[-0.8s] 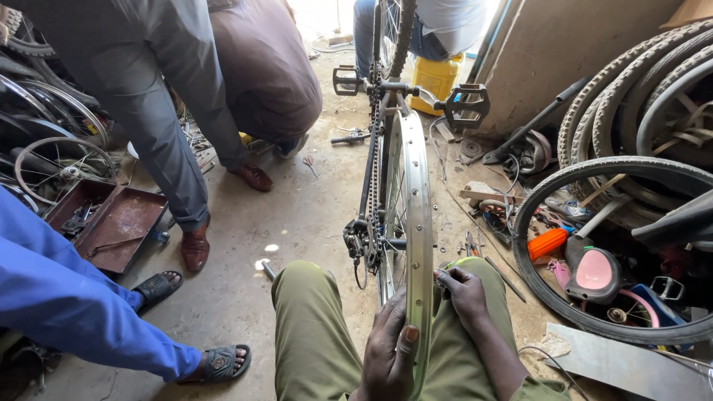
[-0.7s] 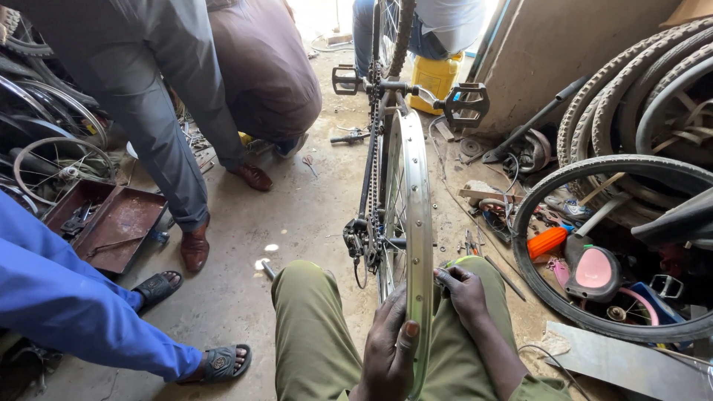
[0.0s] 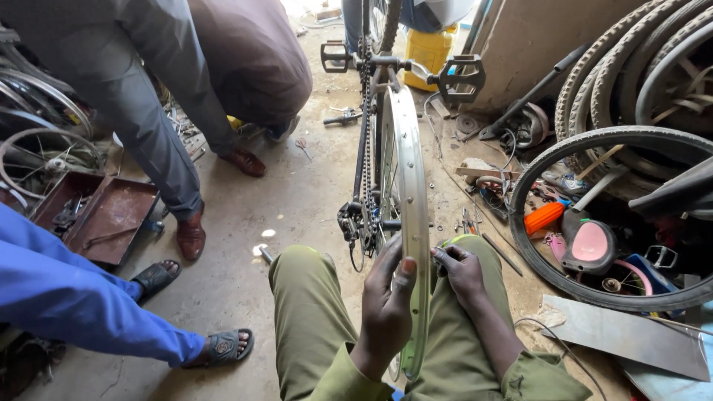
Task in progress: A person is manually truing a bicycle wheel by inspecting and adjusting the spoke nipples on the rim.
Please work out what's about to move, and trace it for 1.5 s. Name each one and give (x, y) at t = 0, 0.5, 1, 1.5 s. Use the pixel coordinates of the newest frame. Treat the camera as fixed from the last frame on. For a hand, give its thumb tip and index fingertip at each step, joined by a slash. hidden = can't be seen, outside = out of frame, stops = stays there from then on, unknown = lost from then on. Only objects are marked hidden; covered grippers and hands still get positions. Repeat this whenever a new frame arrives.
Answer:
silver bicycle wheel without tire: (410, 228) (411, 227) (407, 225) (403, 207)
small metal spoke wrench: (438, 250) (436, 249) (436, 238) (426, 159)
left hand: (410, 263)/(418, 233) (406, 271)/(419, 245) (389, 252)/(393, 245) (408, 179)/(403, 151)
right hand: (435, 253)/(434, 256) (434, 251)/(433, 253) (441, 246)/(434, 244) (415, 178)/(426, 163)

